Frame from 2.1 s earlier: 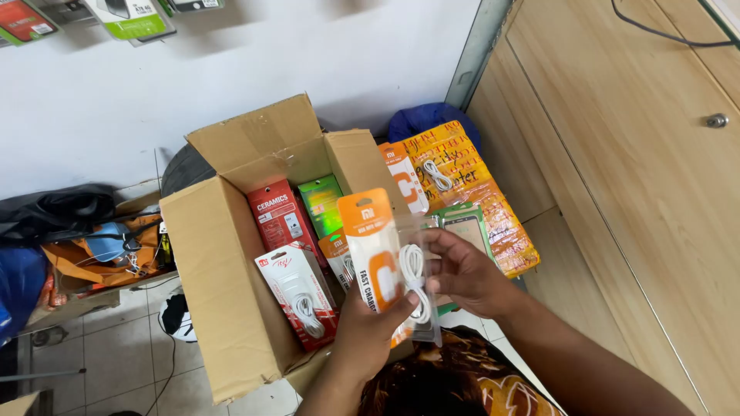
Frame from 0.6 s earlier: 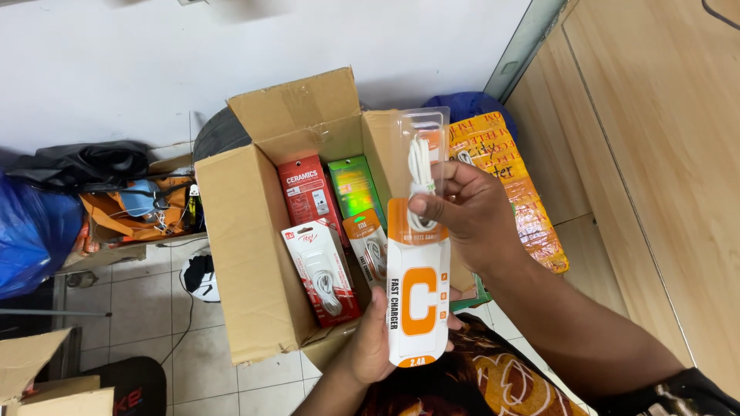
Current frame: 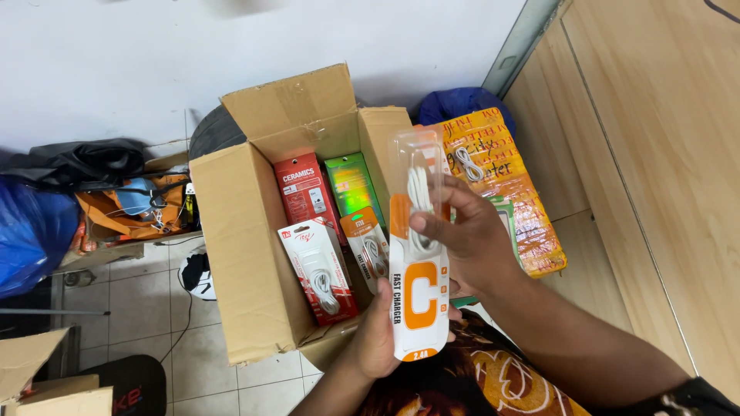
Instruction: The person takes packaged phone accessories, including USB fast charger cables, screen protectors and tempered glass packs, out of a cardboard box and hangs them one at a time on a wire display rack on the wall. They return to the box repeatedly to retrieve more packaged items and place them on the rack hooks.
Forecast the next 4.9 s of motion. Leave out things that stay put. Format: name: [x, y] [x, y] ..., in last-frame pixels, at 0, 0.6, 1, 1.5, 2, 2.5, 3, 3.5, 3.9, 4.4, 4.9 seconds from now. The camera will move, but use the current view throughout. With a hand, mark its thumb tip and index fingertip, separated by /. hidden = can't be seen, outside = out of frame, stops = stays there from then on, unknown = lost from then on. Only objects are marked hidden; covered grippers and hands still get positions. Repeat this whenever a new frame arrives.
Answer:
orange and white Mi charger cable pack: [420, 275] [426, 280] [426, 276] [438, 306] [412, 304] [394, 305] [356, 272] [392, 222] stops
coiled white USB cable: [468, 164] [468, 164] [468, 164] [468, 164] [468, 164] [468, 164] [468, 164] [469, 153] [477, 151] [449, 156] [450, 152]
left hand: [375, 279]/[440, 274] [386, 275]/[448, 280] [383, 268]/[438, 262] [405, 285]/[450, 281] [383, 275]/[454, 279] [425, 304]/[433, 275] [375, 297]/[353, 276] [382, 295]/[363, 279] [385, 289]/[367, 276] [388, 283]/[368, 273] [387, 282]/[367, 272]
right hand: [418, 218]/[417, 203] [428, 211]/[422, 201] [421, 222]/[413, 210] [427, 255]/[462, 111] [410, 270]/[407, 191] [430, 258]/[419, 214] [376, 227]/[361, 218] [464, 146]/[476, 126] [476, 165]/[490, 160] [449, 167]/[452, 165] [452, 167]/[455, 159]

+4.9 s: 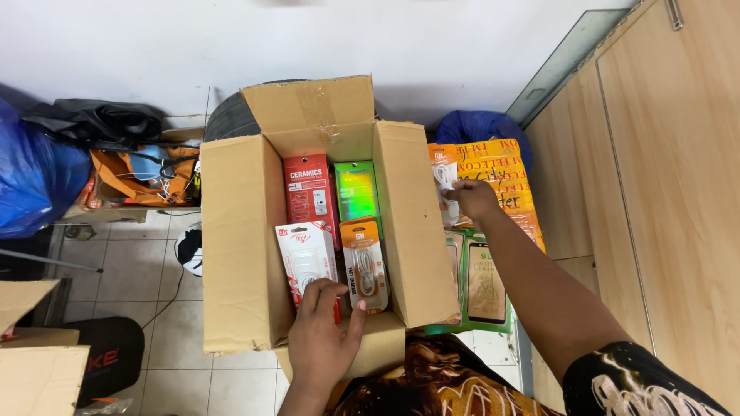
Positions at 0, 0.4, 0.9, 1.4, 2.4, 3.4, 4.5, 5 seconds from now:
orange and white Mi charger cable pack: [445, 185] [483, 160] [457, 243] [387, 255] [363, 283] [375, 263] [388, 223] [375, 247]
coiled white USB cable: [445, 180] [489, 156] [462, 240] [493, 234] [407, 177] [405, 193] [397, 231] [368, 263]
left hand: [361, 303]/[343, 289] [367, 292]/[355, 278] [417, 266]/[421, 242] [372, 271]/[384, 235] [336, 269]/[396, 263] [340, 258]/[402, 254] [360, 279]/[344, 255] [365, 285]/[356, 267]
right hand: [445, 195]/[450, 188] [486, 169]/[489, 166] [459, 260]/[452, 242] [528, 227]/[471, 205] [419, 175]/[410, 165] [406, 208]/[403, 189] [408, 223]/[424, 169] [406, 216]/[402, 182]

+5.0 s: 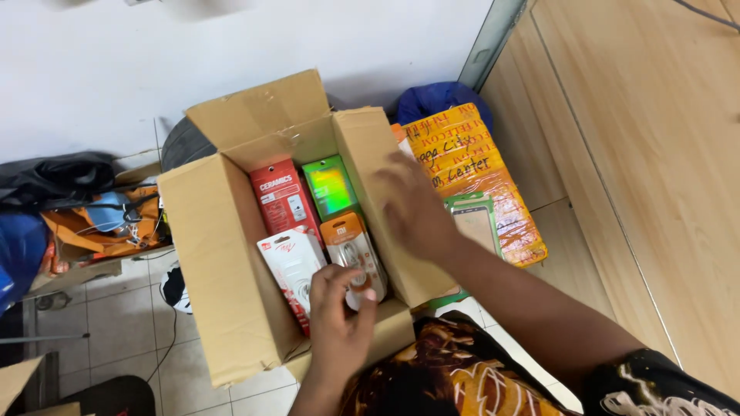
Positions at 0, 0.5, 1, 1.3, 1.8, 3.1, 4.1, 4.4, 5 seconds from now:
orange and white Mi charger cable pack: [402, 142] [409, 161] [427, 155] [466, 126] [403, 236] [339, 302] [361, 326] [360, 340] [368, 311]
left hand: [364, 287]/[351, 270] [420, 278]/[412, 253] [427, 278]/[414, 255] [424, 276]/[413, 251] [413, 257]/[410, 235] [304, 293]/[368, 276] [322, 307]/[392, 292] [329, 315]/[407, 325] [360, 308]/[389, 287]
right hand: [392, 206]/[380, 174] [405, 185]/[430, 167] [430, 172]/[437, 168] [469, 148]/[473, 143] [432, 252]/[421, 239] [363, 258]/[356, 237] [368, 273]/[364, 226] [368, 295]/[361, 179] [384, 325]/[370, 266]

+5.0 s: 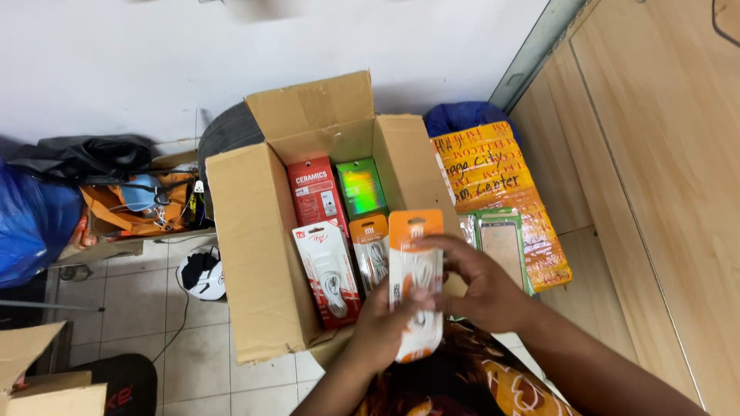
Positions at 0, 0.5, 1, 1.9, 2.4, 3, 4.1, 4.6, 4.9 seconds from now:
orange and white Mi charger cable pack: [415, 284] [402, 254] [419, 246] [424, 247] [424, 250] [421, 256] [376, 293] stops
orange and white Mi charger cable pack: [448, 163] [448, 163] [448, 163] [442, 164] [443, 165] [491, 137] [348, 324] [344, 346] [369, 355]
left hand: [402, 286]/[426, 273] [404, 274]/[382, 246] [422, 271]/[363, 234] [421, 274]/[390, 247] [421, 276]/[391, 251] [423, 280]/[398, 252] [354, 356]/[367, 313] [324, 367]/[355, 323] [324, 359]/[393, 346]
right hand: [426, 303]/[416, 246] [415, 234]/[415, 194] [445, 210]/[444, 181] [441, 183]/[458, 179] [438, 184]/[459, 179] [495, 155]/[498, 145] [477, 295]/[424, 263] [431, 282]/[407, 269] [413, 269]/[405, 242]

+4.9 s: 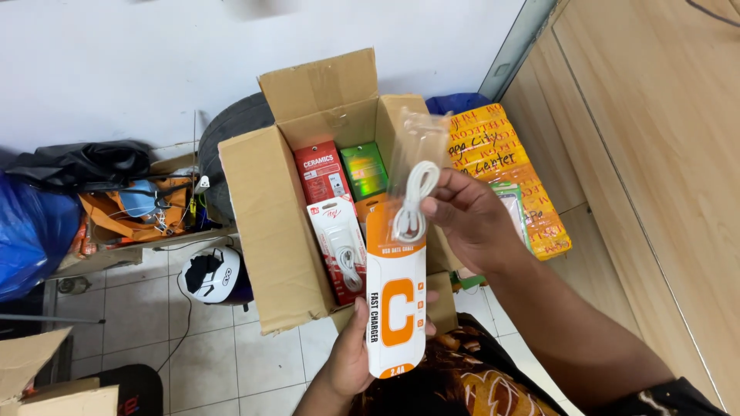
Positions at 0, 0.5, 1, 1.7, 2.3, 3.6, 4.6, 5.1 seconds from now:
orange and white Mi charger cable pack: [378, 209] [378, 209] [378, 209] [378, 209] [378, 209] hidden [365, 185] [409, 250]
orange and white Mi charger cable pack: [402, 218] [402, 218] [402, 218] [402, 218] [402, 218] [322, 204] [386, 261] [363, 221]
orange and white Mi charger cable pack: [397, 287] [434, 269] [459, 270] [476, 205] [409, 242] [367, 226] [352, 246] [344, 252]
left hand: [354, 294]/[416, 282] [395, 269]/[457, 261] [415, 270]/[473, 264] [464, 274]/[463, 257] [426, 261]/[383, 221] [395, 250]/[367, 216] [373, 289]/[378, 237] [364, 286]/[348, 230]
right hand: [431, 203]/[421, 181] [452, 208]/[437, 190] [471, 223]/[469, 139] [493, 206]/[501, 150] [432, 244]/[418, 204] [357, 94]/[334, 127] [335, 171]/[335, 154] [382, 217]/[376, 204]

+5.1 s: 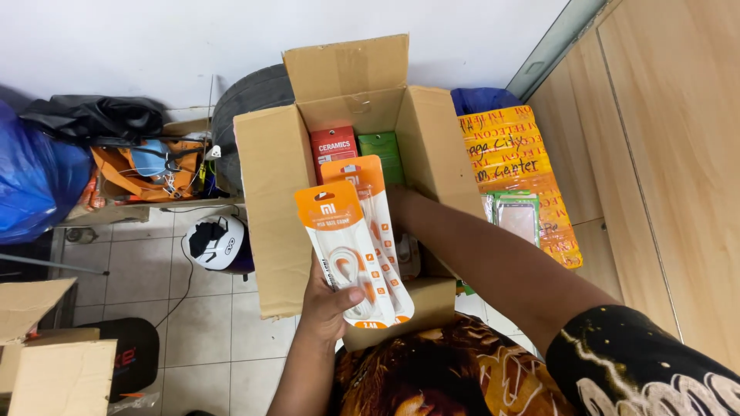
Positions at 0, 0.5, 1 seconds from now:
orange and white Mi charger cable pack: [372, 231] [357, 236] [357, 234]
orange and white Mi charger cable pack: [345, 254] [332, 249] [330, 249]
left hand: [362, 293]/[350, 229] [347, 284]/[328, 225] [351, 283]/[325, 224]
right hand: [382, 213]/[377, 199] [394, 225]/[386, 189] [411, 225]/[406, 219]

